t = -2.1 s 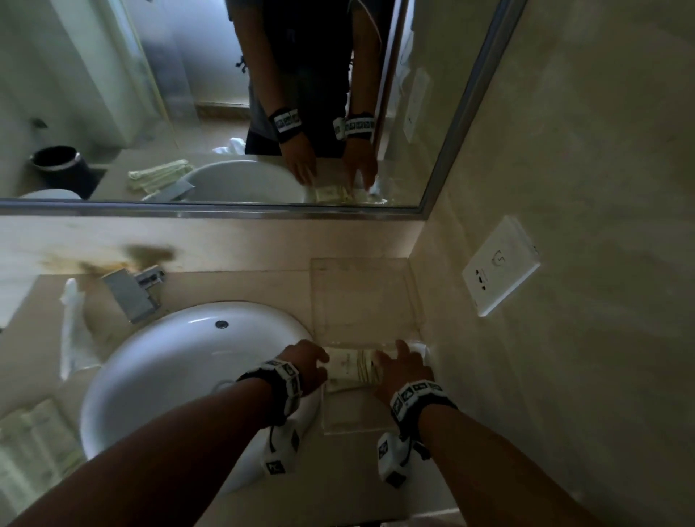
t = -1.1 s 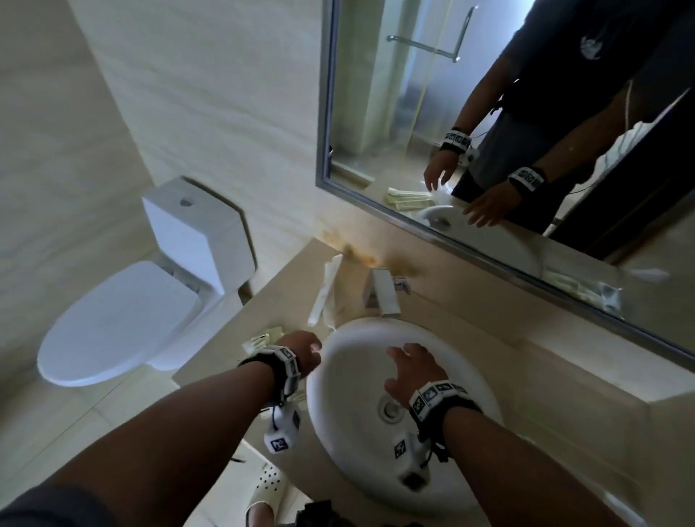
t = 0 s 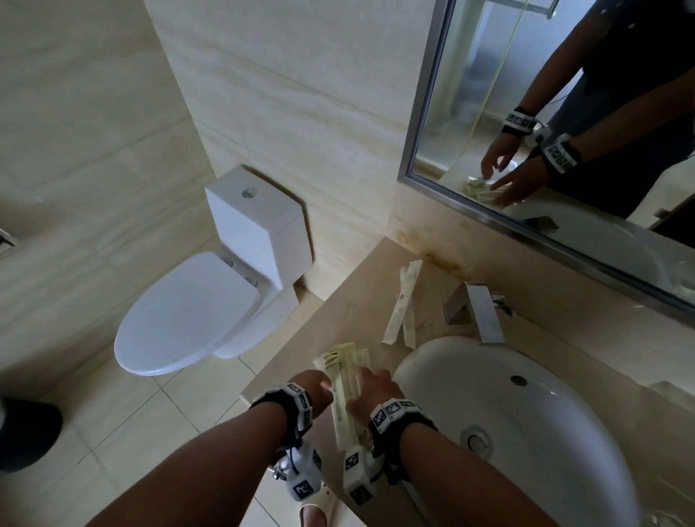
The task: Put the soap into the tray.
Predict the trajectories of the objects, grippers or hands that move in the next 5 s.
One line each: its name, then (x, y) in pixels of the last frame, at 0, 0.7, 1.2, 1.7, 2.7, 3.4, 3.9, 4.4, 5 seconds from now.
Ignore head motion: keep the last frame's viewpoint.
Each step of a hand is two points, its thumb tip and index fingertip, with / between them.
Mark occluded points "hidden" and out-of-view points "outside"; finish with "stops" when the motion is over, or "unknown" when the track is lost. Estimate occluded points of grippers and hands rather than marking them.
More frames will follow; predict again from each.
bunch of long pale yellow toiletry packets: (345, 389) (345, 386) (364, 381) (375, 393) (413, 388) (575, 492) outside outside outside
small clear packet with red sticks: hidden hidden (331, 364) (342, 357) (379, 358) (578, 475) outside outside outside
left hand: (327, 386)/(327, 381) (330, 394)/(339, 384) (315, 381)/(323, 373) (334, 366)/(325, 343) (375, 364)/(383, 371) (577, 489)/(571, 458) outside outside outside
right hand: (346, 401)/(355, 372) (343, 395)/(351, 380) (362, 385)/(366, 373) (376, 400)/(384, 398) (425, 411)/(434, 406) outside outside outside outside

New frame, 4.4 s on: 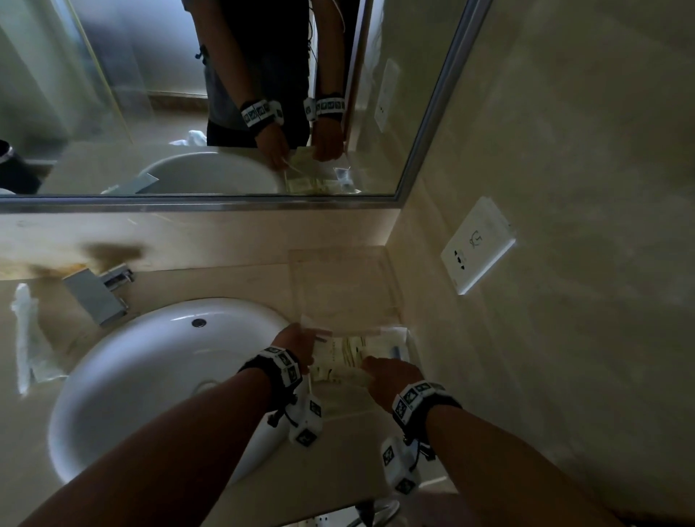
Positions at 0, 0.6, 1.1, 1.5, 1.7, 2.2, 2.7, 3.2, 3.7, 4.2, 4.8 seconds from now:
bunch of long pale yellow toiletry packets: (347, 369) (352, 378) (353, 374) (355, 387) (358, 388) (355, 387) (351, 393) (360, 397) (359, 396) (359, 396) (353, 398)
small clear packet with red sticks: (316, 332) (357, 340) (368, 344) (376, 353) stops
left hand: (315, 333)/(332, 340) (346, 326)/(340, 329) (355, 344)/(355, 350) (359, 347)/(360, 352) (358, 348)/(355, 355) (349, 356)/(345, 366) (351, 374)/(340, 385) (328, 400)/(318, 402) (327, 395)/(320, 395) (330, 394)/(325, 391) (325, 388)/(321, 388)
right hand: (375, 379)/(364, 363) (372, 381)/(360, 370) (367, 386)/(364, 385) (373, 390)/(365, 380) (372, 391)/(365, 382) (379, 387)/(370, 373) (374, 390)/(360, 375) (392, 391)/(385, 383) (386, 391)/(383, 381) (389, 389)/(387, 385) (379, 406)/(369, 383)

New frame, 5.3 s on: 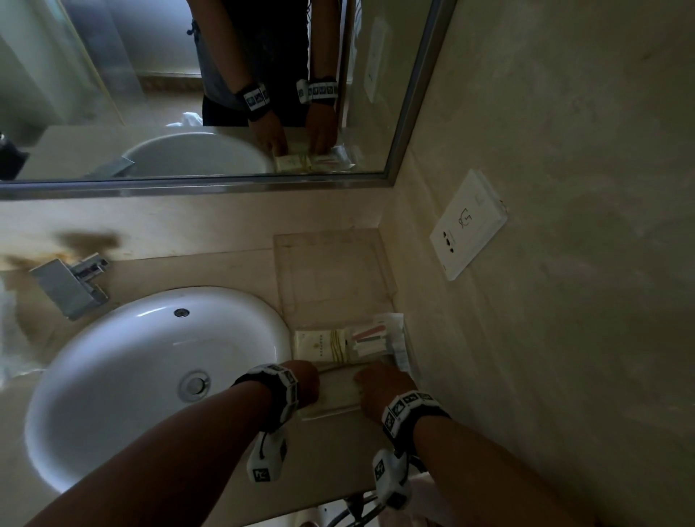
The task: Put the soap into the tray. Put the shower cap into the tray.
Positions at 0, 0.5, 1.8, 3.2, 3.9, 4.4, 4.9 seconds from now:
pair of long white packets: (11, 337) (11, 337) (11, 337) (11, 337) (7, 333) (14, 332) outside
left hand: (298, 397)/(305, 388) (299, 366)/(298, 365) (316, 349)/(312, 330) outside outside outside outside
right hand: (365, 394)/(357, 374) (374, 353)/(380, 316) (352, 363)/(354, 318) outside outside/(16, 334) outside/(18, 338) outside

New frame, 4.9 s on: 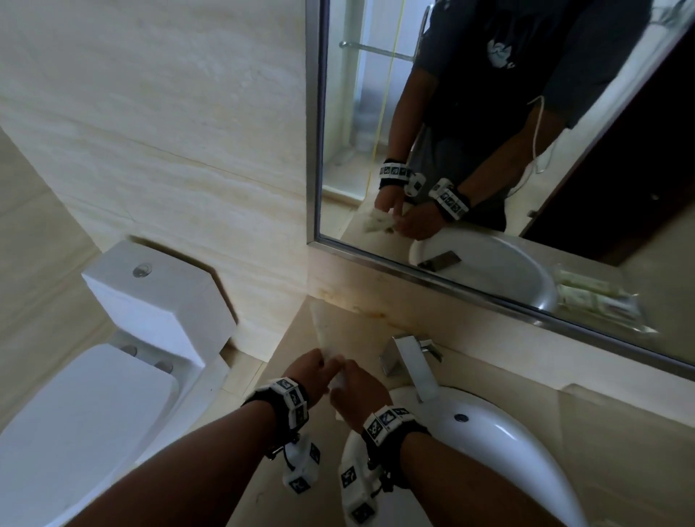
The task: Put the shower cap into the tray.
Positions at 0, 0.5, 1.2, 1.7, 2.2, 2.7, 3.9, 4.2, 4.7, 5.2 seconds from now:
pair of long white packets: (330, 356) (409, 397) outside outside outside outside outside stops
left hand: (346, 356)/(333, 372) (413, 405)/(405, 405) outside outside outside outside outside outside outside outside
right hand: (335, 386)/(339, 373) (408, 425)/(413, 412) outside outside outside outside outside outside outside outside

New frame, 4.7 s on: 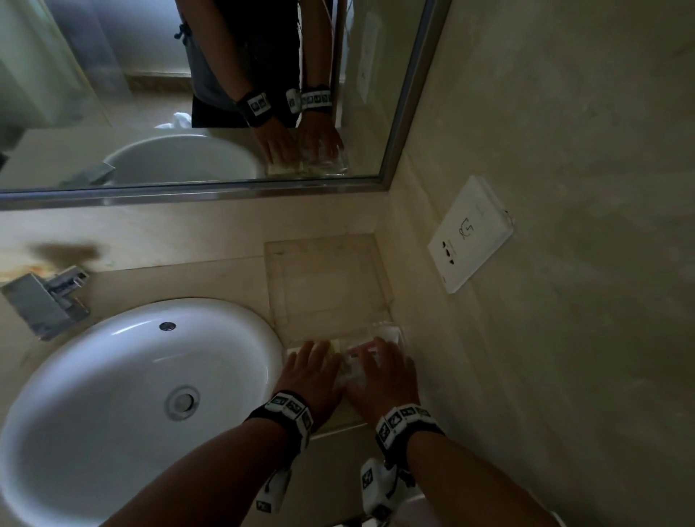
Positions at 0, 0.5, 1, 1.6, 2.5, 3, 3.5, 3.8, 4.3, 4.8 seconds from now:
clear plastic tray: (344, 380) (344, 380) (344, 380) (344, 380) (344, 380) (347, 389) (349, 382) (345, 375) (342, 360) (341, 351)
left hand: (344, 384)/(339, 351) (350, 386)/(340, 352) (349, 388)/(343, 352) (349, 388)/(343, 352) (323, 394)/(312, 355) (296, 407)/(285, 393) (297, 405)/(284, 379) (293, 397)/(282, 378) (292, 384)/(281, 360) (293, 375)/(281, 355)
right hand: (347, 383)/(356, 349) (353, 371)/(358, 344) (354, 371)/(355, 345) (353, 373)/(355, 347) (367, 399)/(371, 378) (383, 416)/(388, 405) (381, 410)/(379, 411) (379, 404)/(380, 415) (374, 388)/(372, 400) (371, 379)/(371, 389)

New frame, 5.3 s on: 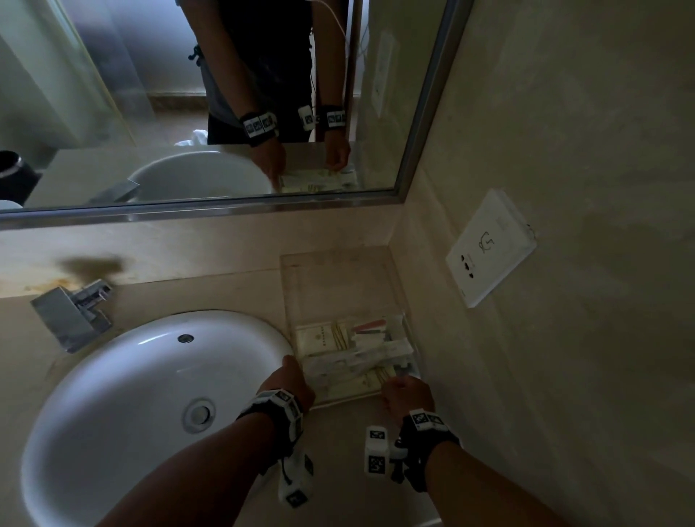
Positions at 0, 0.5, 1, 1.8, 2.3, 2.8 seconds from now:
clear plastic tray: (355, 359) (355, 359) (351, 351) (347, 328) (341, 303) (339, 292)
left hand: (305, 386)/(294, 370) (307, 383)/(295, 376) (302, 370)/(294, 368) (310, 366)/(291, 346) (298, 339)/(285, 300) (297, 325)/(293, 295)
right hand: (386, 385)/(382, 394) (385, 386)/(381, 394) (386, 378)/(382, 392) (375, 347)/(367, 364) (364, 334)/(363, 336) (358, 320)/(357, 323)

